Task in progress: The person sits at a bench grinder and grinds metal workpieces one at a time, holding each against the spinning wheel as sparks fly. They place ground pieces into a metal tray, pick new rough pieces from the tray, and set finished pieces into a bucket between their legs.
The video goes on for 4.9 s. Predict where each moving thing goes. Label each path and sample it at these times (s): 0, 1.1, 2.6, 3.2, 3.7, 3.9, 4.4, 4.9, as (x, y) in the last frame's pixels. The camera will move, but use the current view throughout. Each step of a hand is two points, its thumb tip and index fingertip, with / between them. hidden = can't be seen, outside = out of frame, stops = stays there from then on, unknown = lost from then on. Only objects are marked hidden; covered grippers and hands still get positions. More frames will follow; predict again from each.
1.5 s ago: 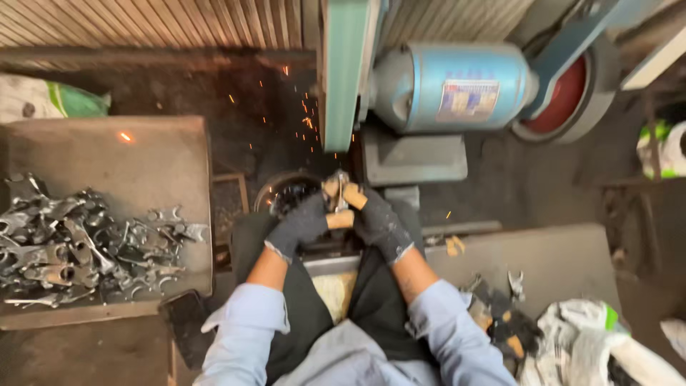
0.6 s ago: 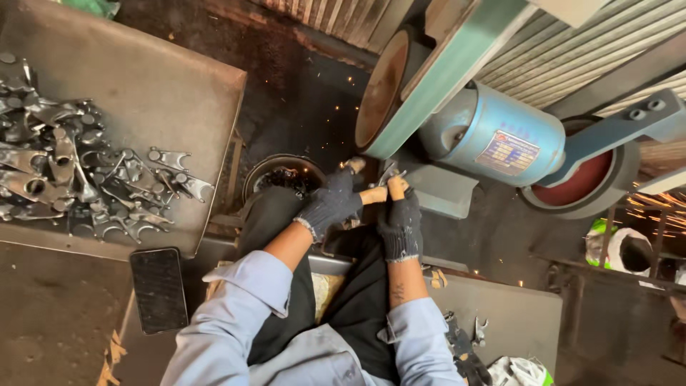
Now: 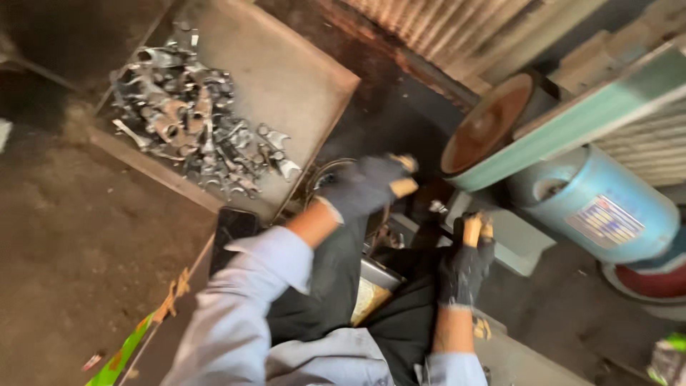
forked metal workpiece: (272, 136) hidden (443, 196) (431, 241) (443, 198) (442, 193) (408, 246) hidden
forked metal workpiece: (284, 165) (284, 165) (284, 165) (284, 165) (284, 165) (284, 165) (343, 193) (402, 222)
left hand: (406, 186)/(402, 170) (273, 143)/(280, 130) (435, 209)/(443, 200) (421, 269)/(419, 233) (443, 195)/(448, 197) (428, 209)/(436, 204) (287, 163)/(300, 145) (405, 235)/(405, 206)
right hand: (480, 219)/(475, 213) (362, 274)/(369, 249) (427, 201)/(424, 190) (414, 258)/(417, 237) (413, 204)/(415, 191) (415, 210)/(420, 200) (398, 260)/(410, 241) (386, 240)/(404, 220)

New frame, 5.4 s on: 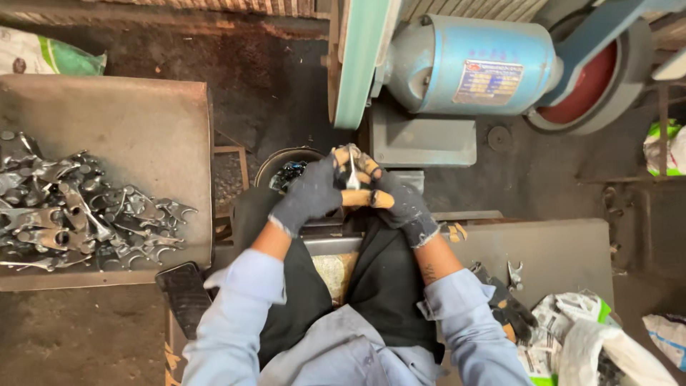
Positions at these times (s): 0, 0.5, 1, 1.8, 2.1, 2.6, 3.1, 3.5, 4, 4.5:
forked metal workpiece: (352, 172) (346, 145) (316, 184) hidden hidden hidden hidden hidden hidden hidden
forked metal workpiece: (176, 209) (176, 209) (223, 200) (301, 185) (349, 200) (343, 148) (353, 171) (328, 207) hidden hidden
forked metal workpiece: hidden hidden hidden (155, 199) (155, 199) (155, 199) (155, 199) (174, 186) (203, 166) (352, 209)
left hand: (361, 196)/(362, 173) (349, 158)/(356, 151) (307, 194)/(288, 153) (278, 183)/(278, 166) (346, 225)/(343, 183) (352, 143)/(356, 141) (358, 195)/(363, 155) (217, 178)/(190, 160) (215, 183)/(198, 162) (357, 241)/(337, 191)
right hand: (365, 190)/(353, 165) (339, 151)/(337, 148) (343, 199)/(351, 173) (313, 204)/(327, 186) (337, 215)/(352, 188) (345, 155)/(336, 145) (351, 201)/(369, 143) (337, 213)/(338, 188) (295, 231)/(303, 191) (352, 221)/(344, 225)

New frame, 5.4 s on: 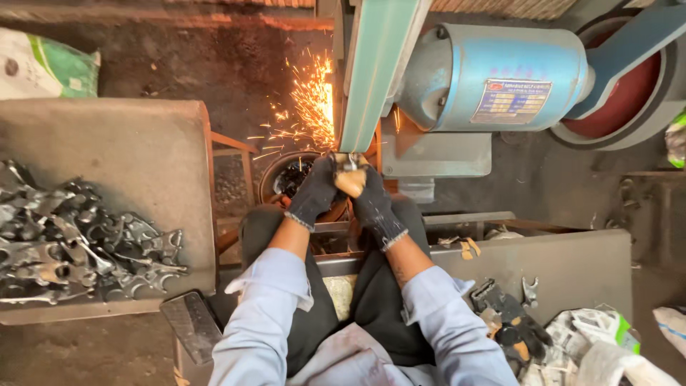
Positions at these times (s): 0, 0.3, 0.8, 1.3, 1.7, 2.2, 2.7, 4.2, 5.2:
forked metal workpiece: (350, 162) (364, 218) (307, 256) hidden hidden hidden hidden hidden hidden
forked metal workpiece: hidden hidden hidden (284, 207) (356, 229) (353, 171) (357, 196) hidden hidden
forked metal workpiece: hidden hidden hidden (180, 243) (180, 243) (180, 243) (180, 243) (362, 198) (326, 249)
left hand: (355, 166)/(365, 161) (371, 239)/(372, 191) (181, 234)/(175, 219) (292, 217)/(280, 198) (371, 261)/(363, 218) (360, 171)/(369, 159) (366, 224)/(364, 179) (367, 224)/(368, 197) (220, 251)/(214, 231)
right hand: (332, 175)/(343, 185) (347, 253)/(368, 177) (314, 258)/(320, 220) (299, 245)/(310, 201) (359, 246)/(343, 233) (344, 180)/(342, 164) (350, 212)/(353, 181) (353, 232)/(349, 198) (330, 257)/(332, 225)

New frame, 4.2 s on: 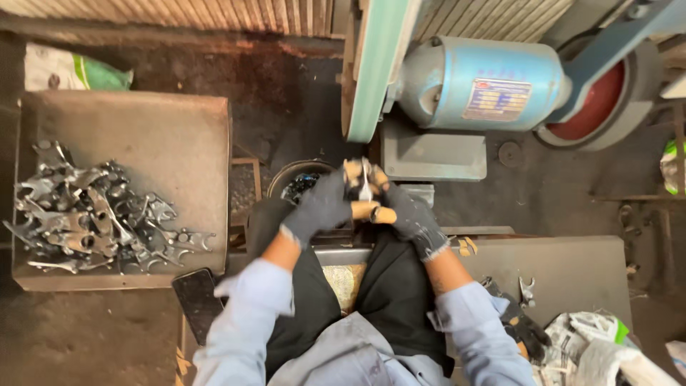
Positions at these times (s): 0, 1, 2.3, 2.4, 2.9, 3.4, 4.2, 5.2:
forked metal workpiece: (366, 182) (331, 229) hidden hidden hidden hidden hidden hidden
forked metal workpiece: (193, 239) hidden (374, 212) (372, 206) (354, 156) (339, 198) hidden hidden
forked metal workpiece: (160, 208) (160, 208) (160, 208) (160, 208) (160, 208) (197, 209) (272, 210) (359, 163)
left hand: (370, 209)/(371, 186) (233, 229)/(229, 210) (380, 239)/(375, 194) (374, 232)/(371, 188) (362, 170)/(366, 165) (338, 215)/(330, 173) (282, 224)/(267, 198) (368, 166)/(374, 159)
right hand: (357, 215)/(354, 186) (335, 238)/(337, 213) (368, 230)/(389, 189) (371, 229)/(383, 195) (350, 162)/(346, 161) (354, 212)/(365, 192) (323, 232)/(320, 206) (352, 175)/(349, 160)

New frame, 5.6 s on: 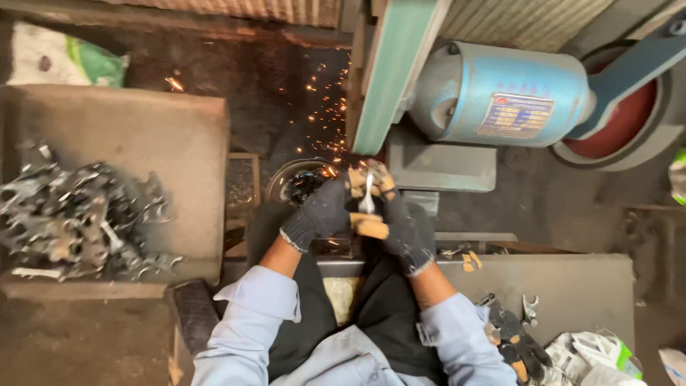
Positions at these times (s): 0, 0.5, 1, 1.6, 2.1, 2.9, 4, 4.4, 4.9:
forked metal workpiece: (368, 193) (334, 229) hidden hidden hidden hidden hidden hidden hidden
forked metal workpiece: hidden hidden (254, 189) (361, 230) (365, 174) (350, 235) (329, 254) stops
left hand: (377, 220)/(382, 180) (162, 183)/(159, 170) (267, 210)/(249, 199) (369, 251)/(360, 219) (376, 197)/(385, 181) (252, 192)/(242, 177) (228, 286)/(176, 289) (222, 360)/(210, 349) (193, 281)/(186, 269)
right hand: (370, 206)/(368, 170) (334, 245)/(337, 220) (308, 230)/(308, 213) (353, 254)/(369, 243) (355, 203)/(353, 180) (356, 244)/(369, 213) (327, 267)/(335, 234) (324, 270)/(332, 233) (327, 264)/(338, 226)

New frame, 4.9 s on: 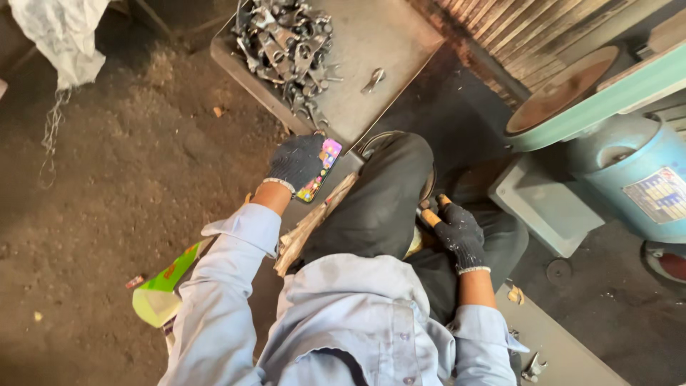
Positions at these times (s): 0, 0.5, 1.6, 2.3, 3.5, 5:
forked metal workpiece: (428, 206) (428, 204) (427, 206) (427, 205) (427, 207) (467, 212)
left hand: (321, 150)/(320, 139) (318, 155)/(313, 140) (297, 213)/(288, 203) (298, 212)/(290, 201) (291, 214)/(290, 197) (437, 233)/(448, 198)
right hand: (423, 212)/(443, 195) (422, 211)/(438, 195) (422, 212)/(437, 195) (419, 211)/(437, 194) (419, 215)/(434, 202) (468, 217)/(462, 208)

